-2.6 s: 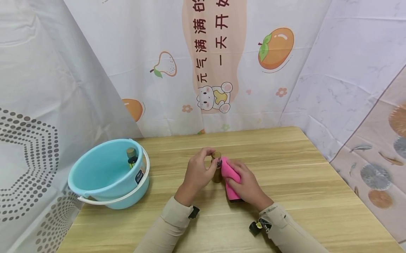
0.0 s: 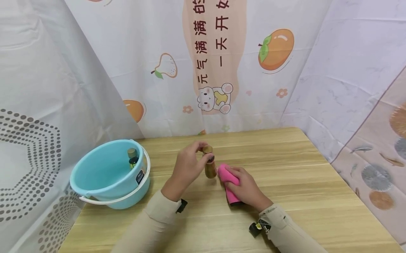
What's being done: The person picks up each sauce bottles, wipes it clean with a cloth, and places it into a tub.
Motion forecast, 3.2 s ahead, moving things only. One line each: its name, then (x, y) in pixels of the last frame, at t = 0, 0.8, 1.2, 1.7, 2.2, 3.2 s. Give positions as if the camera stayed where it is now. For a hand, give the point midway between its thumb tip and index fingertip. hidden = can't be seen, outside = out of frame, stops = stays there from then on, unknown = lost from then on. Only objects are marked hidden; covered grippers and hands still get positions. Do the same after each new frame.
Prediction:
brown sauce bottle with gold cap: (210, 164) (151, 138) (126, 136) (114, 144) (118, 156) (122, 168)
pink cloth: (229, 183) (241, 177) (259, 168) (274, 161) (273, 162) (273, 169)
left hand: (208, 151) (141, 119) (114, 115) (103, 124) (109, 140) (115, 154)
right hand: (224, 175) (235, 168) (254, 160) (271, 152) (270, 153) (271, 163)

